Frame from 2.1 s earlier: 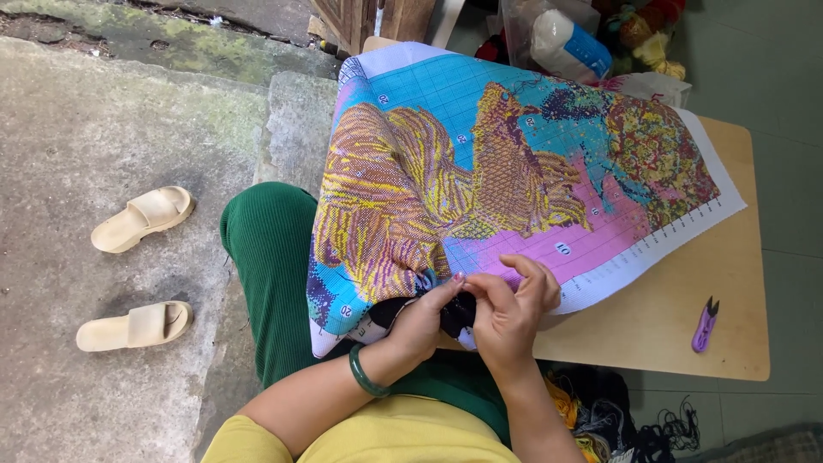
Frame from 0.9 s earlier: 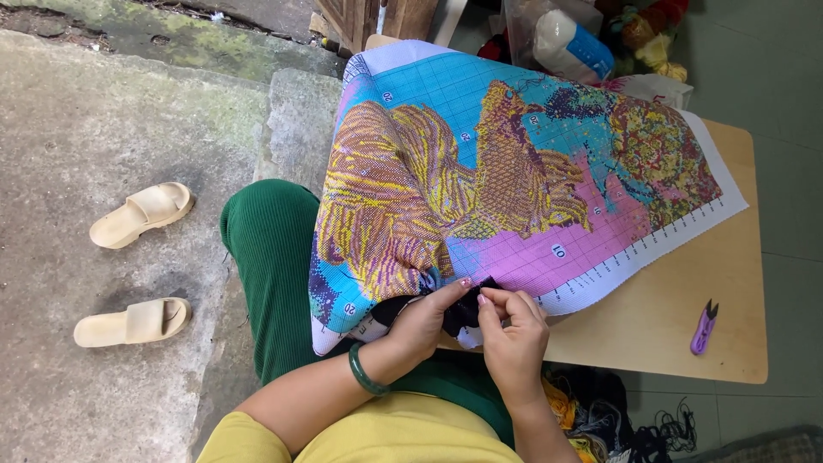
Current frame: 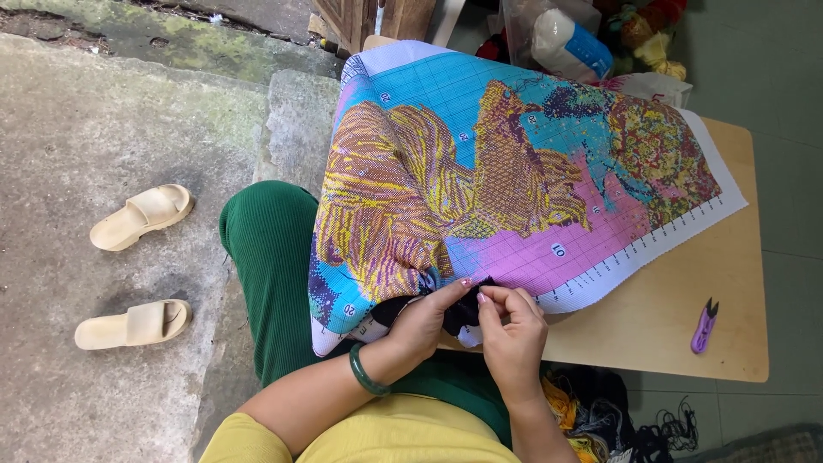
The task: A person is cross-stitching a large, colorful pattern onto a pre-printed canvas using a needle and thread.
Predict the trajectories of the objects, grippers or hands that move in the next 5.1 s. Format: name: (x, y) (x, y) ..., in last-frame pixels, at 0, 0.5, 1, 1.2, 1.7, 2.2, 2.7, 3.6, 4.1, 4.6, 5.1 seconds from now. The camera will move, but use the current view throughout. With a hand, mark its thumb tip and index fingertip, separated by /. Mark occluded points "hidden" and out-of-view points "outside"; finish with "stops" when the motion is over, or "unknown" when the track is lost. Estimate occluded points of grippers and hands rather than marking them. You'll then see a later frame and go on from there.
needle with dark thread: (478, 292) (479, 291) (475, 292) (475, 292) (465, 275) (581, 308) (584, 297) (473, 301) (475, 292) stops
left hand: (470, 280)/(478, 280) (469, 279)/(479, 276) (469, 278)/(473, 283) (469, 277)/(472, 283) (457, 272)/(468, 272) (459, 274)/(466, 268) (459, 278)/(461, 269) (466, 280)/(473, 281) (467, 279)/(477, 282) (468, 280)/(478, 278) (467, 280)/(470, 285)
right hand: (483, 298)/(480, 291) (484, 295)/(481, 289) (484, 294)/(482, 295) (484, 294)/(481, 295) (476, 282)/(471, 267) (604, 298)/(600, 302) (647, 289)/(635, 297) (486, 309)/(477, 304) (482, 300)/(479, 290) stops

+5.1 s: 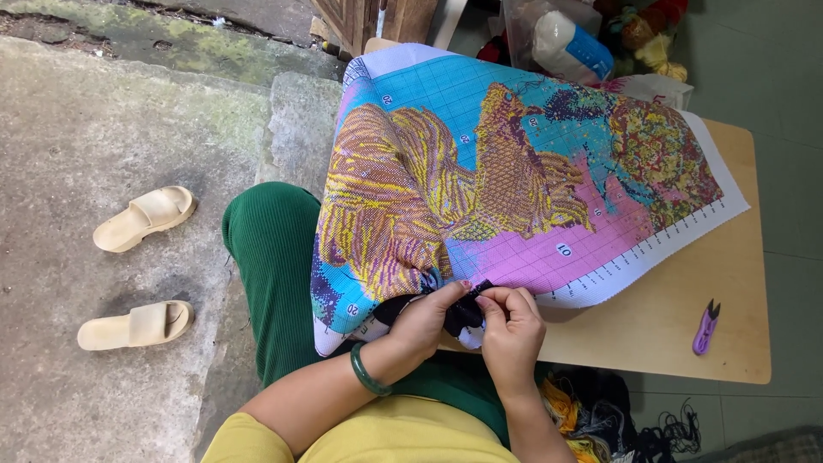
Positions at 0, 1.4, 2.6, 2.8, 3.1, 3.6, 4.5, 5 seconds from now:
needle with dark thread: (475, 295) (494, 293) (482, 287) (483, 286) (483, 287) (476, 285) stops
left hand: (468, 282)/(471, 287) (468, 282)/(477, 279) (468, 286)/(480, 285) (468, 285)/(479, 285) (469, 286)/(479, 284) (479, 276)/(473, 285) (487, 289)/(481, 296) (484, 287)/(480, 297)
right hand: (485, 297)/(481, 298) (507, 300)/(498, 292) (497, 295)/(488, 286) (496, 295)/(487, 286) (496, 295)/(487, 284) (498, 287)/(483, 290) (487, 281)/(482, 294) (487, 281)/(481, 293)

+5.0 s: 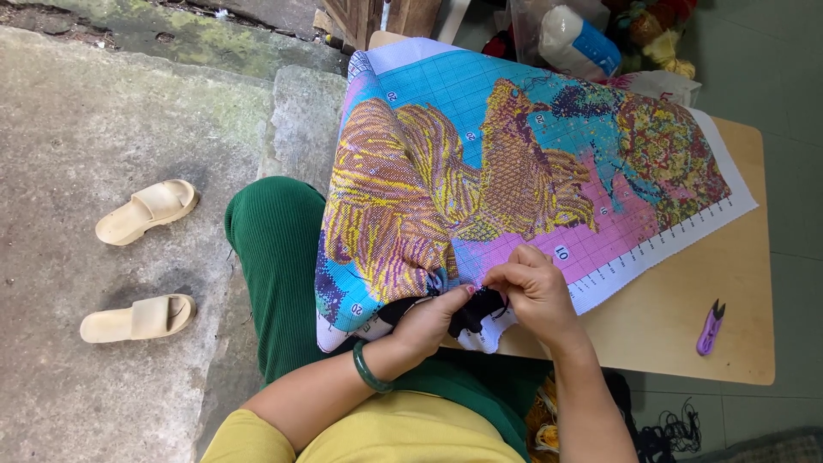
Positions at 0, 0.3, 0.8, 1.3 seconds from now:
needle with dark thread: (481, 286) (479, 285) (468, 287) (467, 332)
left hand: (489, 283)/(485, 293) (489, 278)/(481, 289) (460, 275)/(473, 273) (452, 284)/(459, 286)
right hand: (492, 278)/(486, 289) (489, 277)/(482, 284) (484, 293)/(473, 285) (502, 364)/(499, 365)

